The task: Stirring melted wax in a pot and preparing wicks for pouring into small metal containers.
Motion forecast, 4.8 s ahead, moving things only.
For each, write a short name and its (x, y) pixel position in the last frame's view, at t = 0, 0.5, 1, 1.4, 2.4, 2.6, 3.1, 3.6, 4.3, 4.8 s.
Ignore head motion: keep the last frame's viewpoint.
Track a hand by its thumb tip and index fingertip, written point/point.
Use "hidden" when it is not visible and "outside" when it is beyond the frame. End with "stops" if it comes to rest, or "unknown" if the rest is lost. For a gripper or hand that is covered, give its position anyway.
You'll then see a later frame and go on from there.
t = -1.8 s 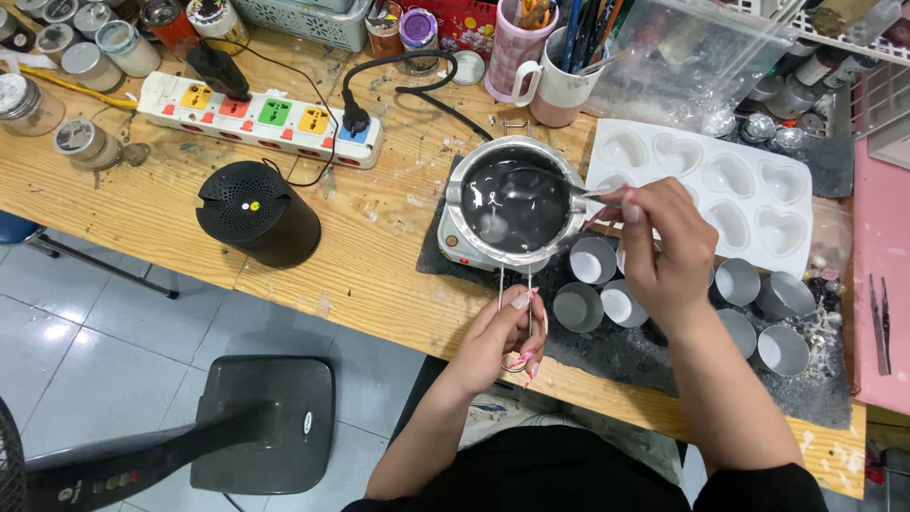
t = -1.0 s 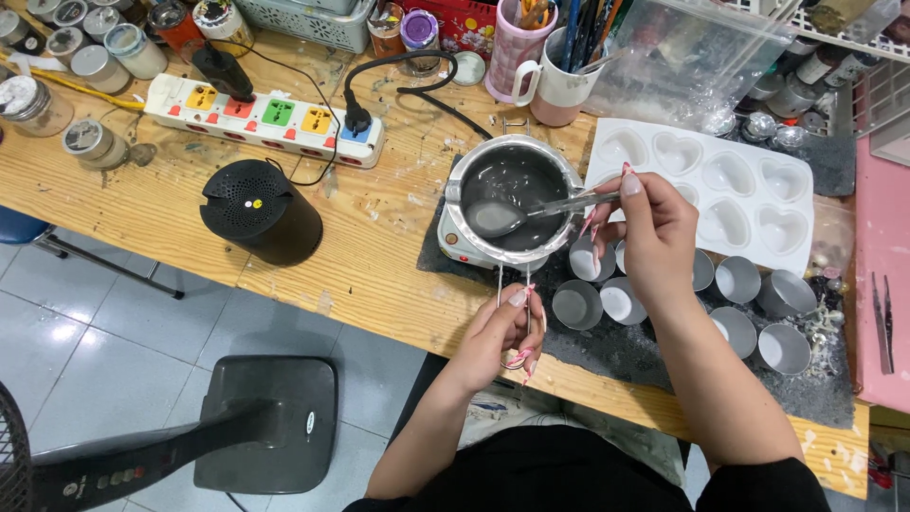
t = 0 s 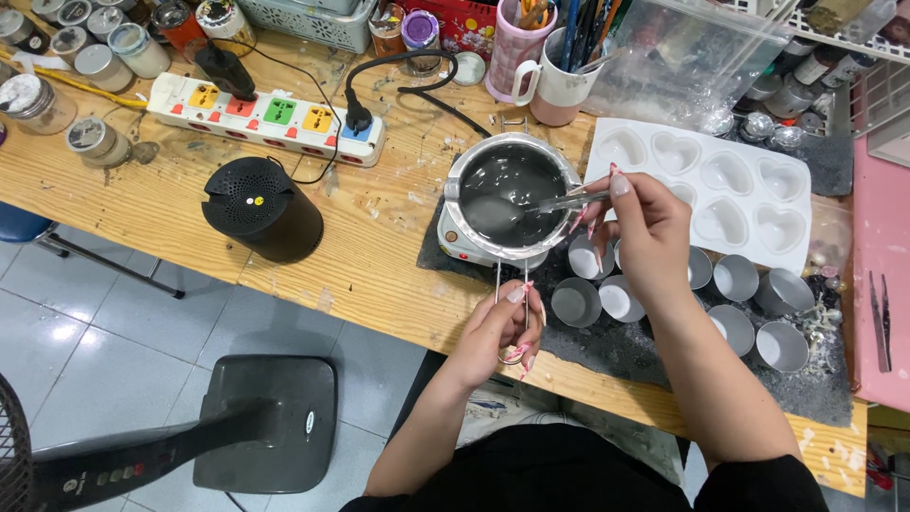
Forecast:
metal spoon: (552, 203) (576, 202) (550, 215) (557, 206) (551, 211) (563, 208) (567, 198) (554, 203) (583, 209) (554, 208)
right hand: (618, 180)/(591, 190) (608, 198)/(599, 201) (621, 194)/(592, 205) (628, 192)/(606, 194) (626, 183)/(597, 197) (630, 191)/(606, 197) (590, 204)/(585, 199) (619, 181)/(595, 187) (608, 206)/(604, 202) (621, 188)/(597, 196)

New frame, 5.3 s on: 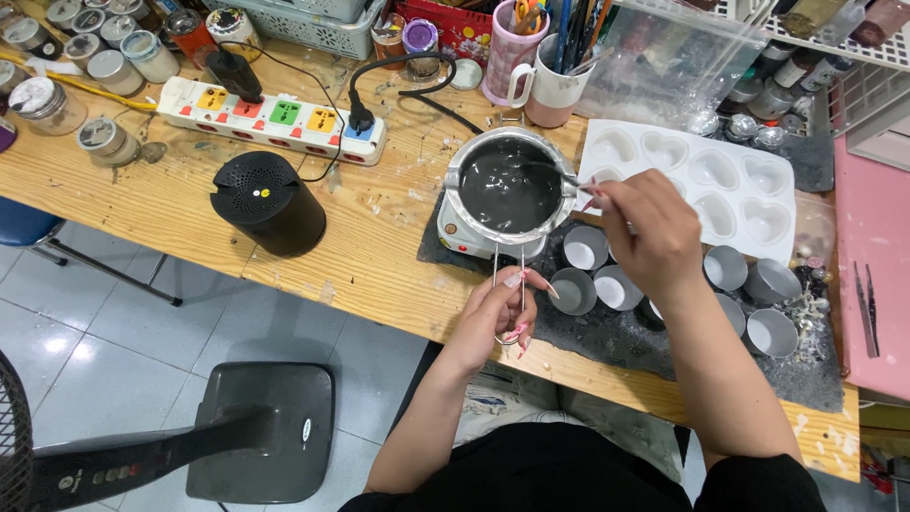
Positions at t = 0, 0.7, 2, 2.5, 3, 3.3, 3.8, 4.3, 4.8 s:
metal spoon: (567, 179) (563, 214) (561, 215) (546, 202) (564, 180) (550, 194) (572, 170) (550, 202) (559, 184)
left hand: (512, 278)/(542, 287) (513, 276)/(544, 287) (511, 276)/(543, 288) (511, 277)/(543, 290) (511, 276)/(543, 289) (511, 277)/(544, 290) (479, 261)/(527, 280) (410, 231)/(448, 248) (400, 229)/(416, 232)
right hand: (603, 190)/(601, 187) (623, 196)/(600, 206) (620, 199)/(596, 209) (625, 178)/(598, 191) (595, 187)/(589, 182) (593, 181)/(575, 184) (658, 158)/(632, 163) (579, 216)/(578, 205) (590, 180)/(584, 180)

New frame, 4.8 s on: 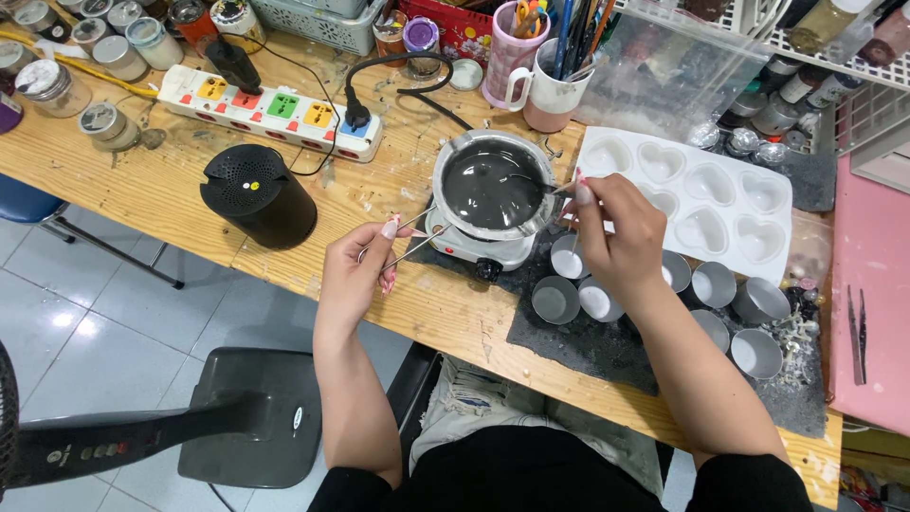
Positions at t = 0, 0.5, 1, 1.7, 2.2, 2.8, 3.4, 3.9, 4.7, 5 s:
metal spoon: (550, 191) (536, 197) (550, 182) (542, 203) (561, 179) (538, 191) (553, 175) (527, 191) (553, 209) (540, 204)
left hand: (392, 227)/(409, 231) (401, 236)/(414, 237) (413, 252)/(418, 246) (420, 262)/(422, 244) stops
right hand: (581, 187)/(576, 187) (595, 177)/(574, 185) (581, 188)/(578, 187) (608, 180)/(586, 191) (607, 187)/(601, 181) (593, 176)/(572, 181) (587, 182)/(580, 177) (589, 181)/(571, 182) (588, 196)/(573, 200) (602, 189)/(581, 197)

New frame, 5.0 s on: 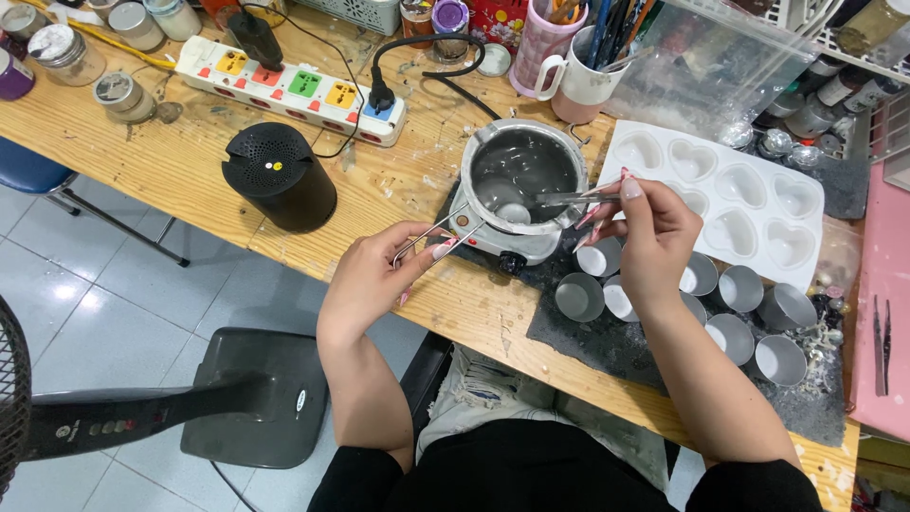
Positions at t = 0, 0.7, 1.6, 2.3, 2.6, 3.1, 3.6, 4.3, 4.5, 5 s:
metal spoon: (563, 198) (573, 180) (565, 191) (568, 205) (561, 195) (595, 169) (555, 194) (569, 178) (554, 183) (579, 196)
right hand: (630, 185)/(606, 191) (613, 187)/(610, 187) (644, 172)/(621, 178) (620, 191)/(604, 198) (633, 179)/(608, 188) (649, 179)/(640, 179) (611, 188)/(595, 190) (601, 190)/(597, 186) (604, 188)/(589, 187) (641, 177)/(619, 187)

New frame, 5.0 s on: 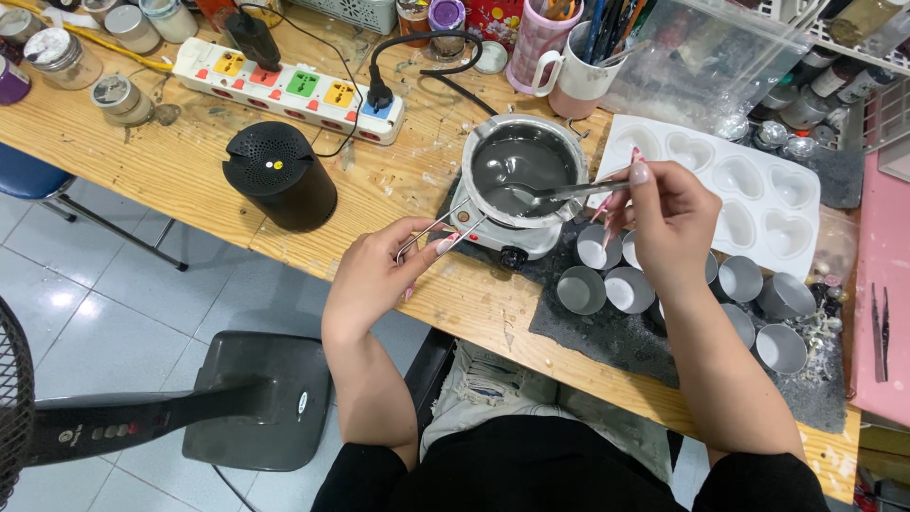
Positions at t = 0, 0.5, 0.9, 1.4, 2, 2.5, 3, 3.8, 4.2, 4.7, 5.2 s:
metal melting pot with wire handle: (525, 171) (525, 171) (525, 171) (533, 174) (548, 180) (545, 183) (544, 175) (546, 177) (550, 177) (553, 177) (549, 171)
metal spoon: (577, 189) (585, 165) (549, 179) (577, 178) (614, 194) (597, 214) (586, 207) (602, 214) (600, 197) (623, 194) (602, 202)
left hand: (441, 249)/(440, 230) (439, 250)/(440, 229) (450, 258)/(446, 236) (489, 285)/(480, 251) (518, 305)/(506, 262) (532, 308)/(518, 265) (541, 305)/(522, 254) (547, 311)/(530, 257) (559, 313)/(550, 264) (568, 321)/(575, 294) (543, 315)/(559, 323)
right hand: (638, 169)/(617, 179) (656, 163)/(642, 161) (583, 204)/(578, 191) (608, 202)/(607, 191) (638, 208)/(644, 197) (636, 223)/(633, 210) (612, 231)/(605, 213) (627, 226)/(625, 214) (619, 221)/(619, 203) (643, 209)/(648, 194) (636, 211)/(635, 194)

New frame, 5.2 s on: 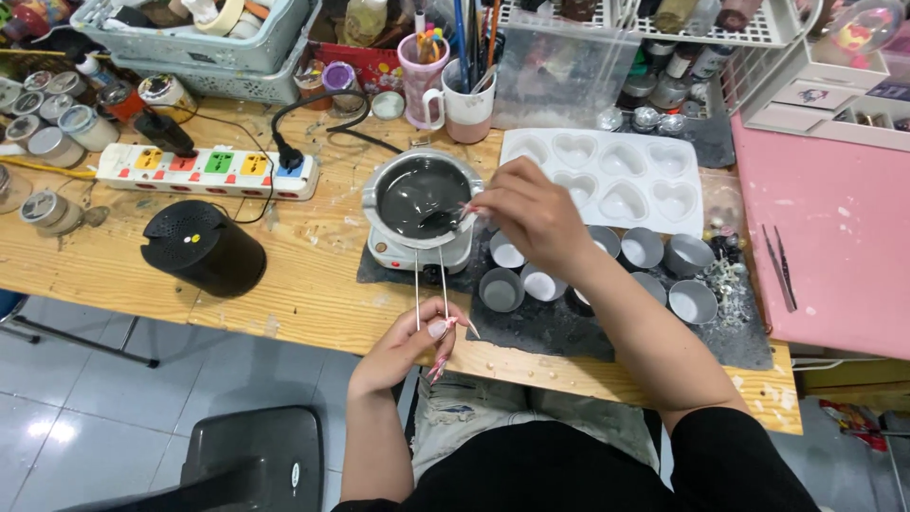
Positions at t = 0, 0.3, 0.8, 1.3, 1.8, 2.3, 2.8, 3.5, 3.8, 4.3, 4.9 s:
metal spoon: (455, 215) (446, 191) (448, 198) (462, 217) (445, 220) (447, 217) (463, 202) (450, 185) (428, 197) (424, 196) (437, 195)
left hand: (445, 323)/(464, 327) (443, 321)/(463, 330) (456, 329)/(473, 334) (469, 288)/(470, 301) (469, 290)/(465, 307) (465, 286)/(457, 302) (461, 285)/(455, 302) (450, 280)/(452, 294) (458, 298)/(455, 308) (461, 314)/(460, 319) (464, 308)/(470, 315)
right hand: (486, 216)/(476, 202) (471, 208)/(465, 195) (474, 215)/(467, 199) (488, 222)/(478, 207) (478, 231)/(468, 222) (476, 231)/(464, 219) (494, 218)/(485, 203) (472, 201)/(467, 183) (458, 222)/(450, 205) (448, 228)/(444, 207) (461, 206)/(454, 192)

